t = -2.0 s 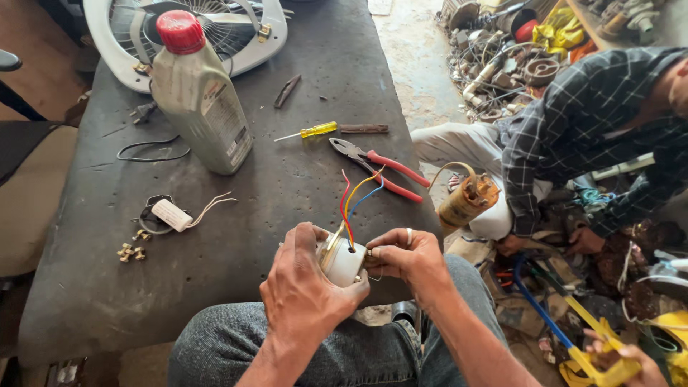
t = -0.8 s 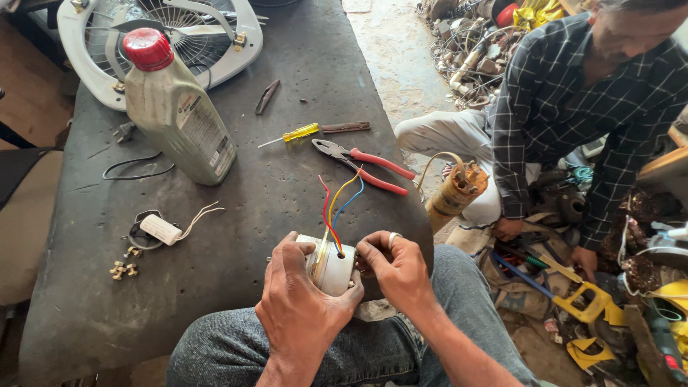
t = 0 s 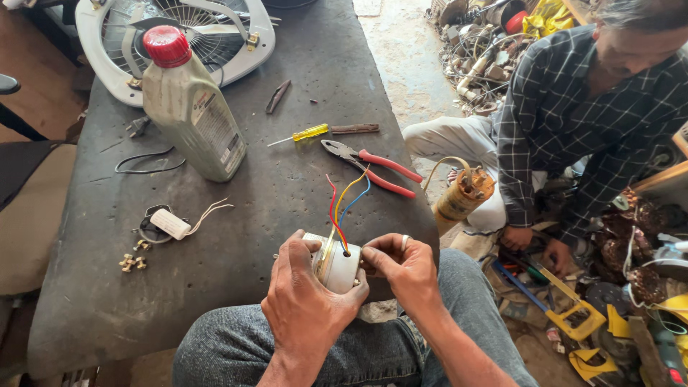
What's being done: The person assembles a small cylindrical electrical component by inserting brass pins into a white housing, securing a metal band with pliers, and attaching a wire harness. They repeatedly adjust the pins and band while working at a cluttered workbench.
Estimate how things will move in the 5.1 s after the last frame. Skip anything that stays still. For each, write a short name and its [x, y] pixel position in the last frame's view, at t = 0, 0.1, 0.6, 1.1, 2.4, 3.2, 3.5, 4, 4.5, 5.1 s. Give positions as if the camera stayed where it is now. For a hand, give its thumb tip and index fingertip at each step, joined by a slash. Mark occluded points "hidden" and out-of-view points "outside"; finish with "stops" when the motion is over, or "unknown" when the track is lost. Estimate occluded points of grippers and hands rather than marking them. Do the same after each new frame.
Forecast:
white cylindrical motor with coloured wires: [335, 264] [335, 264] [334, 264] [334, 263] [333, 262] [332, 261] [333, 261] [331, 259] [332, 258] [311, 249]
left hand: [360, 277]/[315, 243] [360, 276]/[311, 240] [359, 275]/[304, 234] [358, 278]/[307, 238] [357, 275]/[307, 234] [354, 278]/[309, 236] [355, 278]/[307, 237] [357, 272]/[305, 230] [357, 268]/[307, 230] [328, 247]/[274, 221]
right hand: [368, 249]/[366, 251] [368, 247]/[365, 251] [370, 250]/[364, 253] [367, 239]/[367, 244] [368, 243]/[365, 255] [368, 242]/[364, 255] [368, 244]/[366, 252] [367, 242]/[363, 253] [365, 241]/[364, 250] [353, 270]/[354, 249]

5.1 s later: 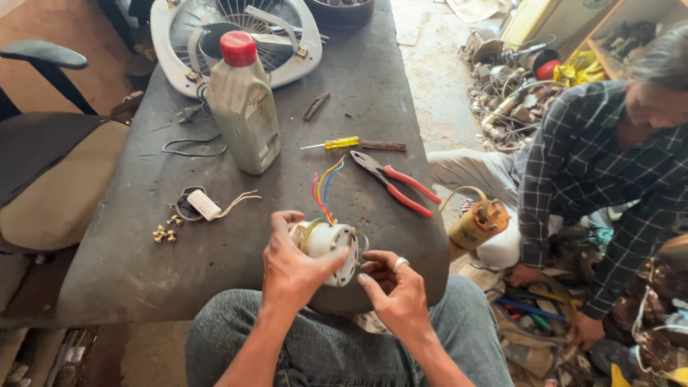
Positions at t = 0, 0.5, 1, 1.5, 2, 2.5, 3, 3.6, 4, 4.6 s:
white cylindrical motor with coloured wires: [328, 249] [340, 227] [348, 229] [344, 224] [328, 210] [320, 219] stops
left hand: [344, 250]/[297, 219] [363, 225]/[341, 190] [362, 227]/[356, 202] [361, 225]/[360, 209] [348, 206]/[336, 186] [337, 218]/[285, 197] stops
right hand: [363, 277]/[366, 258] [366, 256]/[363, 254] [367, 264]/[368, 249] [366, 265]/[363, 254] [360, 240]/[361, 235] [356, 244]/[353, 233] stops

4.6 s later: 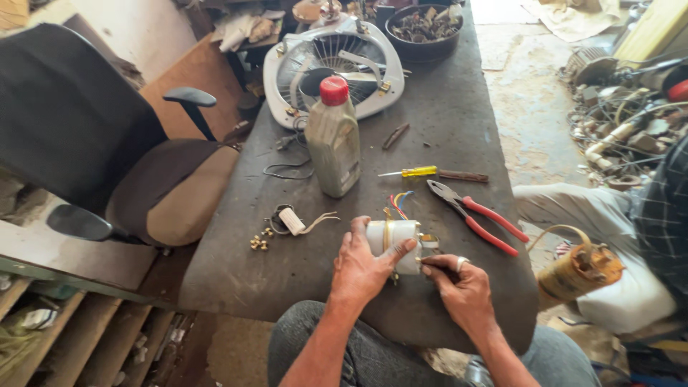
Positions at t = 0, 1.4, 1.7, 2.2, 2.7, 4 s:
curved metal band: [278, 218] [278, 218] [278, 218] [276, 213] [368, 201] [430, 257]
left hand: [414, 243]/[363, 218] [413, 243]/[363, 219] [376, 219]/[341, 209] [283, 204]/[287, 194] [353, 212]/[365, 201] [422, 250]/[439, 249]
right hand: [427, 271]/[424, 263] [430, 274]/[429, 267] [438, 265]/[439, 256] [444, 260]/[446, 253] [445, 261]/[446, 254] [423, 287]/[424, 267]

